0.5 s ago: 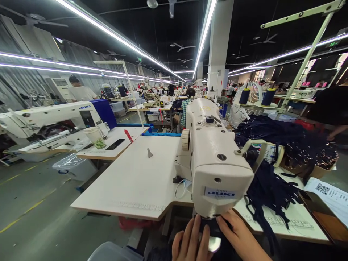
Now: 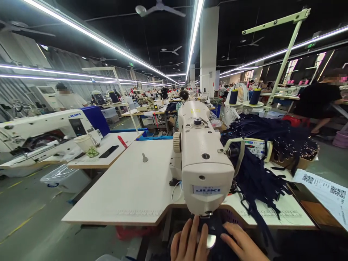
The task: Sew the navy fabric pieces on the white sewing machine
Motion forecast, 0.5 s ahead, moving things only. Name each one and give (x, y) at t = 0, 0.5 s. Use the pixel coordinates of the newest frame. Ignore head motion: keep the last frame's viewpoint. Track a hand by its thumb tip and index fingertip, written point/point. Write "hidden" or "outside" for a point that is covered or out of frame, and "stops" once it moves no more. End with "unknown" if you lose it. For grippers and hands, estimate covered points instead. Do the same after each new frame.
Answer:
navy fabric piece: (214, 231) (189, 242)

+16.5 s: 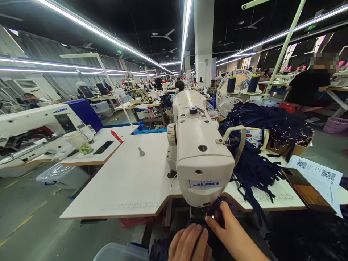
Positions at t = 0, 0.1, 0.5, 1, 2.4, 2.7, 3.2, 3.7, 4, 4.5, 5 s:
navy fabric piece: (208, 231) (209, 230) (214, 233) (216, 236) (217, 231) (218, 230) (219, 229) (210, 218) (215, 219) (201, 235) (186, 253)
right hand: (208, 216)/(207, 208) (208, 213)/(207, 205) (210, 203)/(212, 210) (210, 202)/(212, 209) (205, 195)/(200, 189) (206, 195)/(199, 187) (206, 196)/(200, 187) (210, 195)/(209, 192) (218, 205)/(218, 205) unknown

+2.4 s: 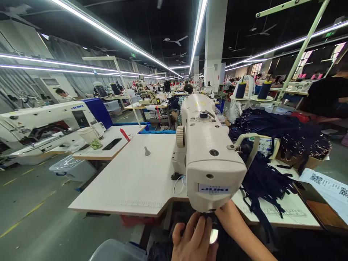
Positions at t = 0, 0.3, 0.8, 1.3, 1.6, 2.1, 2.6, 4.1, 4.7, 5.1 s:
navy fabric piece: (221, 239) (222, 238) (222, 238) (214, 225) (218, 227) (203, 242) (187, 259) outside (217, 250) (217, 244)
right hand: (210, 201)/(204, 194) (210, 201)/(203, 192) (210, 202)/(204, 192) (215, 201)/(213, 198) (222, 212)/(221, 213) unknown

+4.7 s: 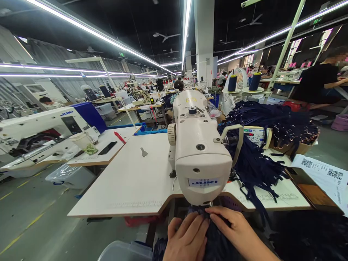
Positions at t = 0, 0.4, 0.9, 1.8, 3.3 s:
navy fabric piece: (214, 239) (214, 234) (215, 232) (213, 231) (215, 234)
left hand: (204, 236)/(208, 223) (204, 226)/(205, 213) (204, 222)/(204, 210) (202, 221)/(201, 210) (206, 229)/(207, 214)
right hand: (211, 215)/(205, 214) (211, 202)/(210, 200) (211, 198)/(212, 200) (210, 200)/(208, 201) (212, 201)/(211, 201)

